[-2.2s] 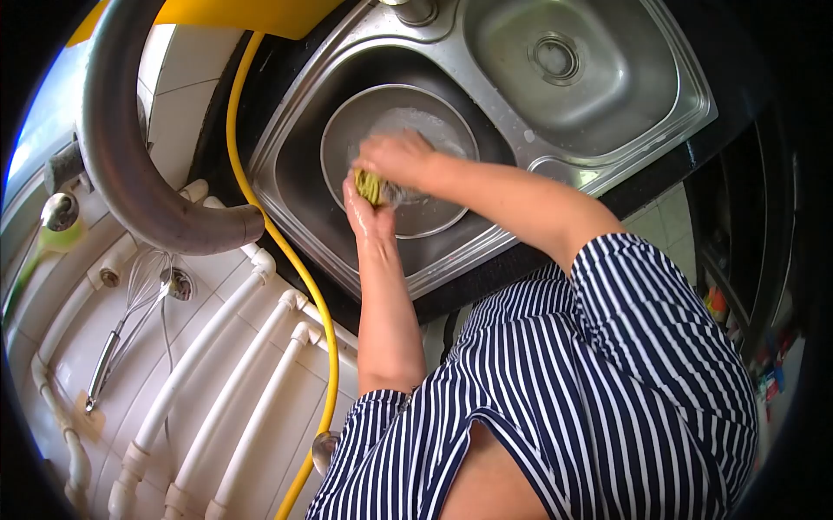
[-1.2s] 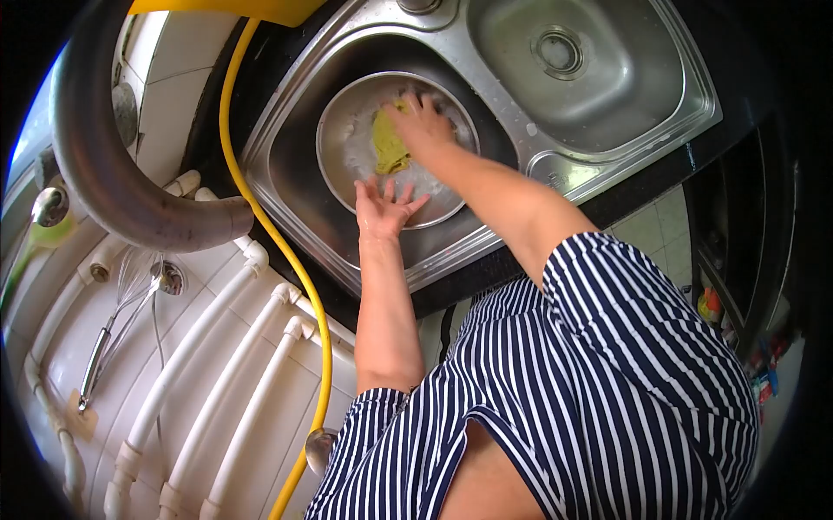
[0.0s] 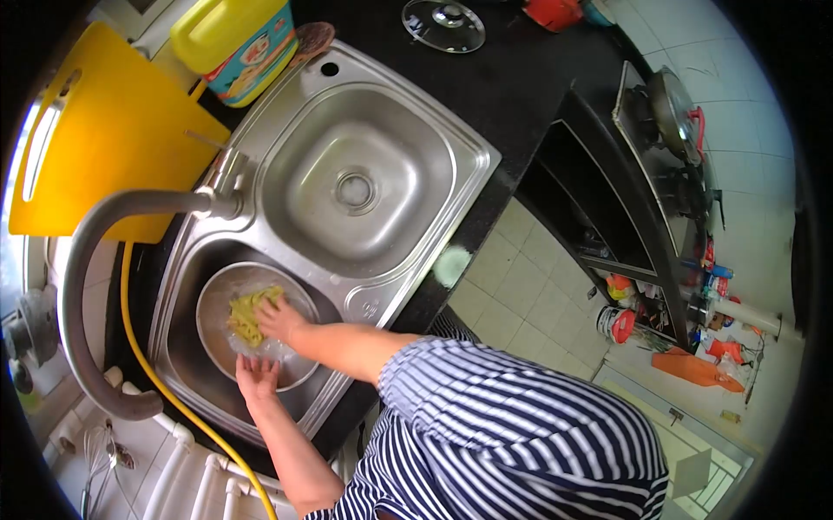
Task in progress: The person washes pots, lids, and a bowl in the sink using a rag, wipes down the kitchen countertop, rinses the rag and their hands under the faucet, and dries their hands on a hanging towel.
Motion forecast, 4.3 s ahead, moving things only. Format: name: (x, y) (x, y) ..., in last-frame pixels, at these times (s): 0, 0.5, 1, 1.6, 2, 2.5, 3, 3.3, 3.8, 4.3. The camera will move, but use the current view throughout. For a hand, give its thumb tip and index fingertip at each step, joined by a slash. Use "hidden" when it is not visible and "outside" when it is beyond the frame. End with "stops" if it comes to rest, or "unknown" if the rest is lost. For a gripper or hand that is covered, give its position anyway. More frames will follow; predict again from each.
yellow-green rag: (250, 315) (259, 327) (239, 322) hidden hidden hidden hidden hidden (262, 370) (342, 326)
left hand: (235, 352)/(245, 353) (250, 352)/(259, 346) (238, 335)/(243, 321) (222, 336)/(224, 318) (237, 347)/(230, 334) (218, 343)/(236, 344) (219, 352)/(246, 357) (215, 371)/(237, 365) (253, 386)/(239, 353) (331, 324)/(312, 300)
right hand: (272, 331)/(262, 321) (262, 319)/(260, 305) (233, 324)/(242, 322) (225, 377)/(231, 361) (222, 306)/(213, 340) (227, 339)/(221, 361) (240, 343)/(248, 354) (233, 351)/(250, 365) (259, 338)/(260, 324) (337, 308)/(336, 281)

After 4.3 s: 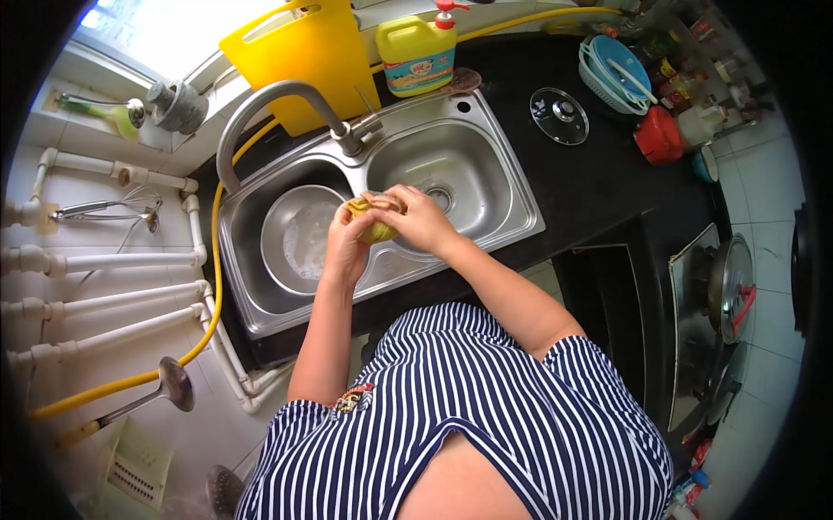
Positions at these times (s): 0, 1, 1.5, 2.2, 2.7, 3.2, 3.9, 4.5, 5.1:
yellow-green rag: (374, 222) (391, 198) (439, 168) (435, 162) (441, 181) (458, 179) (453, 168) (462, 211) (545, 185)
left hand: (369, 211)/(367, 198) (370, 171)/(380, 165) (396, 161)/(398, 150) (439, 164)/(455, 154) (419, 146)/(447, 145) (407, 183)/(407, 166) (417, 167)/(414, 177) (474, 181)/(479, 162) (447, 137)/(441, 123)
right hand: (379, 203)/(387, 197) (407, 196)/(403, 190) (476, 155)/(481, 148) (421, 195)/(412, 177) (504, 133)/(498, 135) (515, 153)/(504, 131) (503, 140)/(505, 136) (519, 187)/(494, 181) (515, 156)/(510, 153)

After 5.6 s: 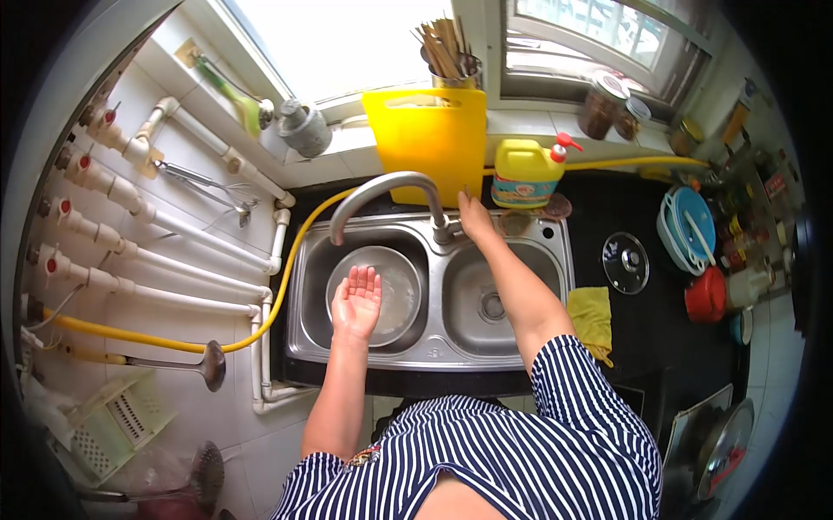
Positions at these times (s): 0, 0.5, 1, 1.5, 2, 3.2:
left hand: (347, 278)/(354, 269) (350, 255)/(353, 245) (343, 231)/(345, 225) (333, 231)/(355, 217) (336, 230)/(349, 229) (331, 235)/(358, 222)
right hand: (458, 193)/(469, 200) (467, 196)/(471, 205) (470, 197)/(474, 208) (376, 236)/(354, 235) (295, 258)/(316, 262) (331, 249)/(338, 234)

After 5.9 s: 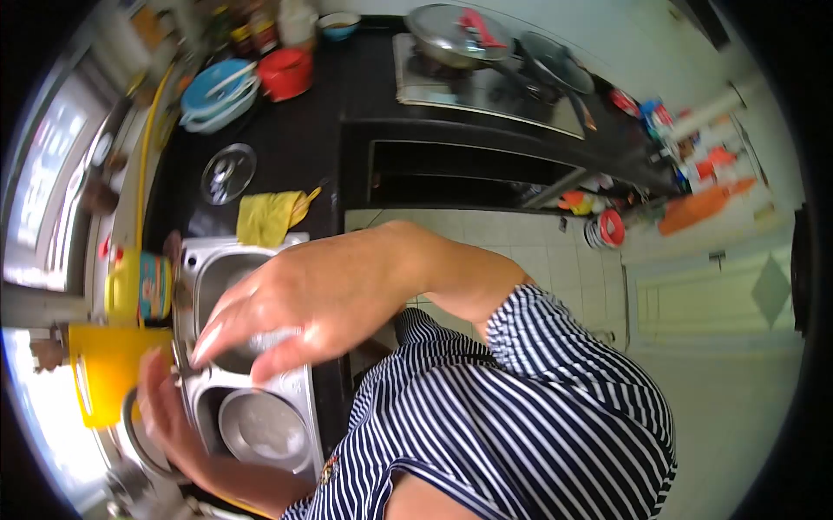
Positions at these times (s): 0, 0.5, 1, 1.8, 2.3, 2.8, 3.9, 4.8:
orange apron: (700, 207) (700, 207) (700, 207) (700, 207) (700, 207) (700, 207) (723, 214) (711, 228)
left hand: (166, 384)/(151, 357) (203, 365)/(195, 351) (505, 166)/(496, 139) (655, 182)/(651, 176) (693, 217)/(691, 214) (692, 200)/(688, 195) (728, 216)/(728, 217) (731, 224)/(733, 222)
right hand: (268, 391)/(208, 360) (335, 321)/(311, 303) (554, 166)/(550, 144) (673, 222)/(670, 218) (696, 247)/(695, 245) (720, 207)/(726, 208) (752, 214)/(748, 210) (723, 238)/(718, 235)

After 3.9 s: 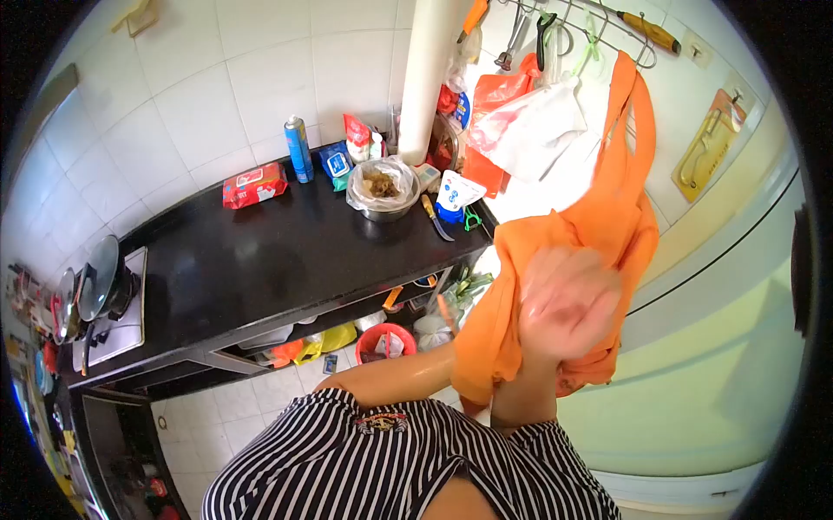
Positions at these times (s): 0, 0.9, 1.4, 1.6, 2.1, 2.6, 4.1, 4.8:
orange apron: (573, 253) (568, 288) (555, 266) (565, 253) (512, 271) (507, 292) (544, 234) (506, 229)
left hand: (524, 312)/(542, 298) (552, 331)/(570, 310) (551, 322)/(569, 313) (552, 305)/(567, 306) (618, 246)/(631, 232) (647, 199)/(661, 213) (585, 273)/(595, 261) (535, 306)/(544, 294)
right hand: (621, 305)/(567, 295) (564, 348)/(555, 334) (561, 326)/(553, 312) (556, 305)/(549, 288) (502, 286)/(494, 249) (423, 368)/(410, 330) (533, 280)/(524, 258) (474, 322)/(468, 309)

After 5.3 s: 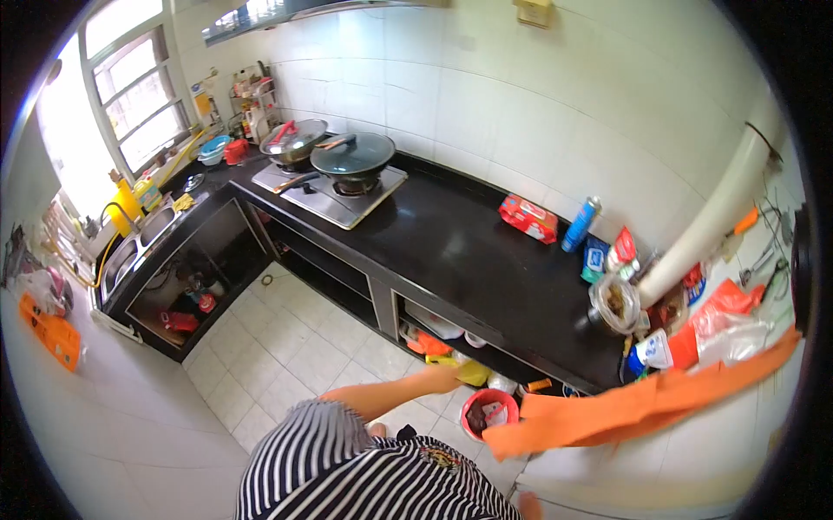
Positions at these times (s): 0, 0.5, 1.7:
left hand: (466, 383)/(454, 381) (307, 372)/(307, 362) (249, 47)/(241, 34)
right hand: (518, 498)/(525, 494) (404, 382)/(413, 372) (314, 285)/(322, 285)

